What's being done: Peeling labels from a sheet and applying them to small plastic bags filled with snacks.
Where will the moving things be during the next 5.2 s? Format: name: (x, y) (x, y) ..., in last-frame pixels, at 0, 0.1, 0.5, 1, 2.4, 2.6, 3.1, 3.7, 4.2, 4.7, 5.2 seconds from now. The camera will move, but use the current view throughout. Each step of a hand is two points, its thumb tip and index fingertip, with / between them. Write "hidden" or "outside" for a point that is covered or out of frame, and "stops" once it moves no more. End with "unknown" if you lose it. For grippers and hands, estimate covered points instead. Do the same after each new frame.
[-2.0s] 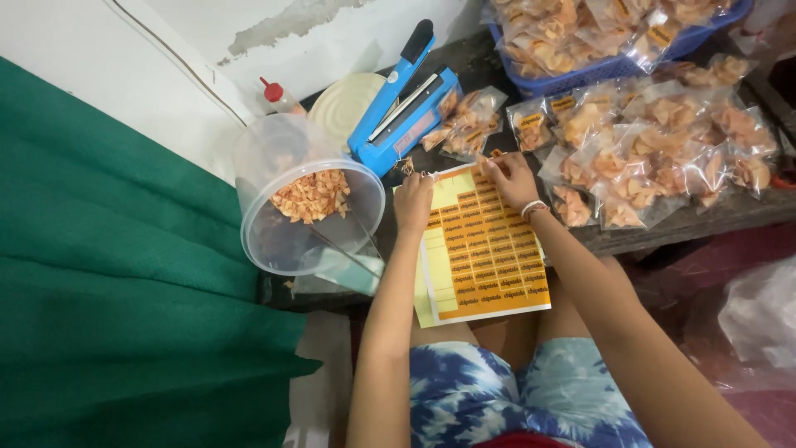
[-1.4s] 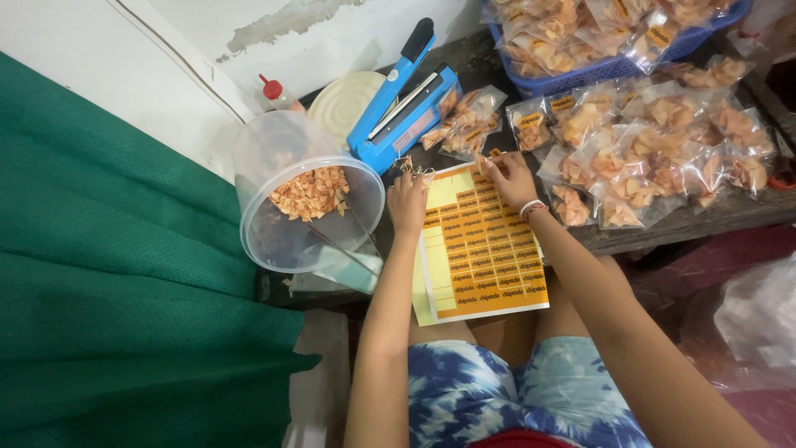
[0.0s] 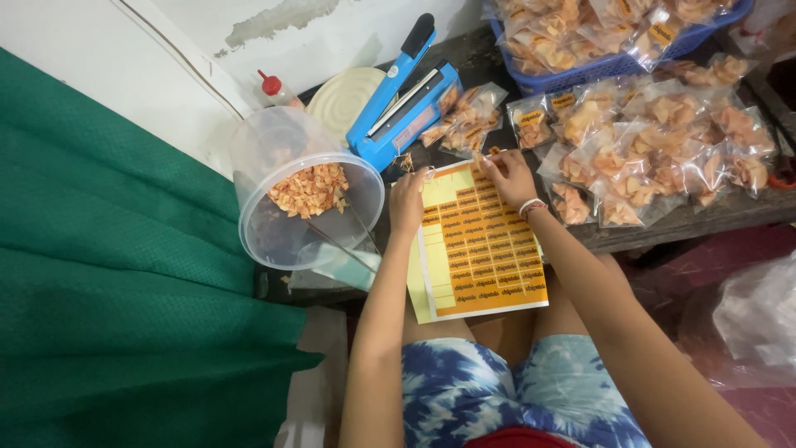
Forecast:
left hand: (418, 191)/(426, 170) (421, 188)/(431, 169) (418, 191)/(427, 162) (417, 171)/(430, 151) (426, 175)/(434, 155) (427, 176)/(435, 155) (428, 180)/(437, 164) (428, 179)/(441, 157) (413, 164)/(420, 150) (411, 180)/(412, 162) (411, 182)/(411, 157)

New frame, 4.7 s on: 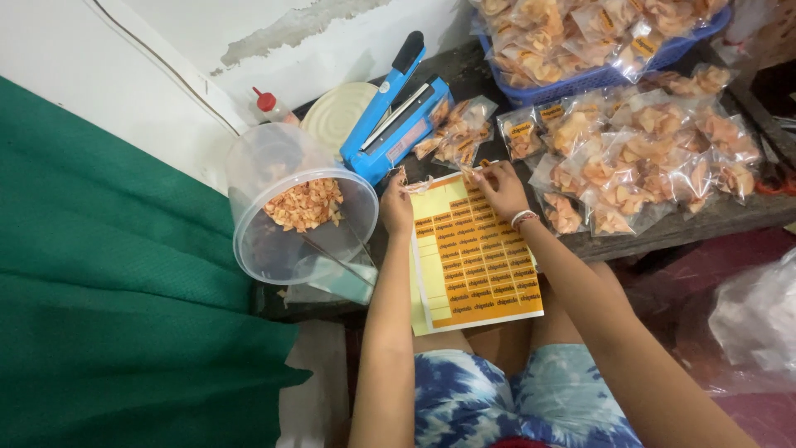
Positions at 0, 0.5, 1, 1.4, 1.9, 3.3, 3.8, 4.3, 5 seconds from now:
small clear bag of snacks: hidden hidden hidden (455, 191) (436, 203) (435, 213) (444, 210) (452, 216) (451, 220)
small orange label sticker: (485, 164) (485, 165) (484, 166) hidden hidden (458, 197) (469, 190) (505, 219) (562, 264)
left hand: (404, 194)/(405, 177) (404, 197)/(403, 172) (412, 212)/(407, 193) (455, 200)/(447, 191) (428, 206)/(416, 187) (435, 218)/(423, 199) (443, 214)/(430, 196) (451, 213)/(451, 201) (518, 235)/(533, 232)
right hand: (472, 174)/(479, 174) (473, 173)/(481, 177) (474, 177)/(481, 176) (467, 196)/(473, 176) (479, 182)/(481, 159) (463, 201)/(457, 196) (478, 190)/(475, 183) (546, 225)/(574, 210) (534, 273)/(568, 258)

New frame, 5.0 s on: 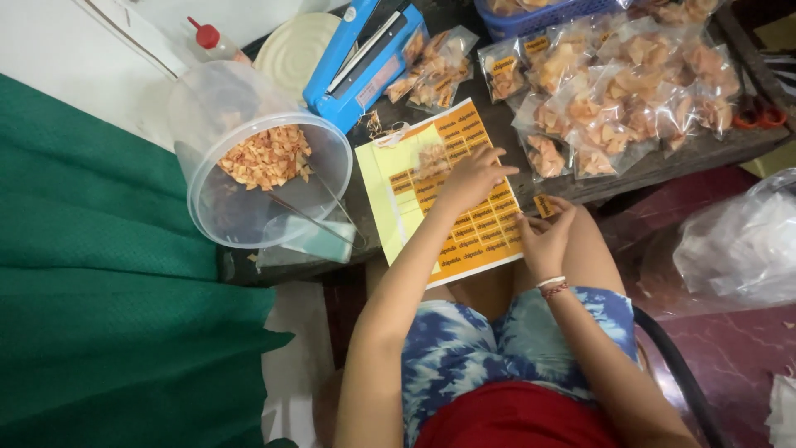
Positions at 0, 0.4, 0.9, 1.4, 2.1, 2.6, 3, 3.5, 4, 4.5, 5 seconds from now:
small orange label sticker: (545, 205) (540, 209) (539, 210) (538, 211) (532, 204) (532, 202) (532, 201) (530, 202) (527, 200) (511, 165) (450, 150)
left hand: (501, 178)/(515, 174) (507, 181)/(512, 173) (510, 187)/(506, 185) (510, 192)/(508, 175) (507, 189)/(510, 178) (513, 185)/(510, 171) (510, 185)/(509, 169) (499, 166)/(492, 156) (500, 181)/(496, 175) (426, 169)/(404, 166) (414, 164)/(408, 157)
right hand: (517, 216)/(551, 199) (519, 217)/(548, 202) (522, 217)/(550, 204) (521, 221)/(553, 202) (517, 213)/(545, 191) (520, 214)/(545, 190) (520, 214)/(547, 189) (517, 214)/(547, 188) (514, 212)/(543, 185) (497, 179)/(513, 154) (436, 153)/(450, 131)

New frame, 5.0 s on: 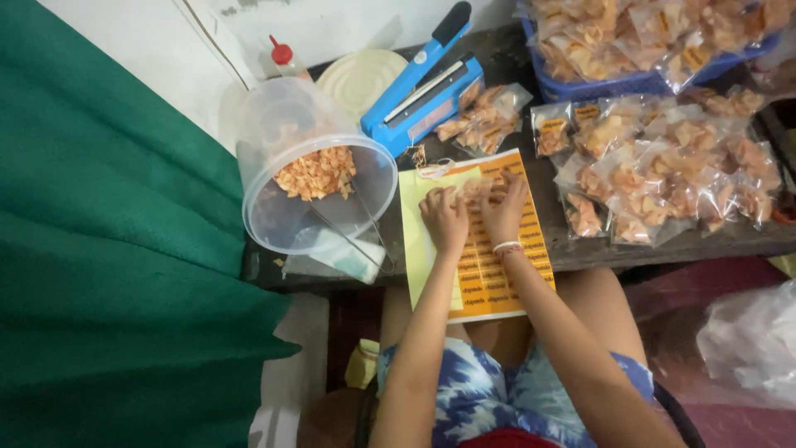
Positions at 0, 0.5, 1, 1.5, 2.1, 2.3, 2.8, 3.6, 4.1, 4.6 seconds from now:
small clear bag of snacks: (471, 192) (473, 187) (467, 189) (452, 195) (455, 198) (457, 202) (454, 203) (458, 197) (460, 204) (461, 205)
small orange label sticker: (499, 190) (501, 186) (493, 182) (482, 193) (480, 185) (483, 188) (480, 183) (464, 185) stops
left hand: (459, 198)/(455, 190) (465, 201)/(451, 185) (457, 205)/(439, 180) (461, 194)/(442, 183) (462, 198)/(435, 179) (458, 197)/(443, 178) (457, 193)/(456, 193) (461, 194)/(459, 181) stops
right hand: (484, 191)/(501, 173) (484, 189)/(507, 172) (481, 189)/(500, 169) (467, 200)/(489, 173) (466, 191)/(470, 186) (472, 193)/(475, 191) (483, 185)/(495, 163) (470, 190)/(472, 180) (466, 194)/(467, 185) (469, 193)/(469, 186)

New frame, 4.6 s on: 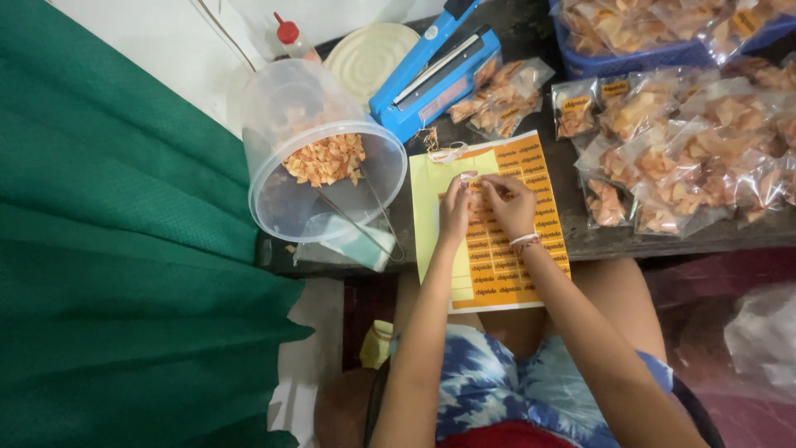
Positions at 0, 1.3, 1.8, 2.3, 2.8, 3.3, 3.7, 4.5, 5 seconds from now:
left hand: (469, 190)/(476, 174) (464, 186)/(474, 173) (466, 185)/(476, 174) (469, 187)/(475, 175) (467, 187)/(475, 177) (473, 187)/(470, 170) (474, 187)/(475, 183) (471, 187)/(473, 187) (469, 187)/(473, 191)

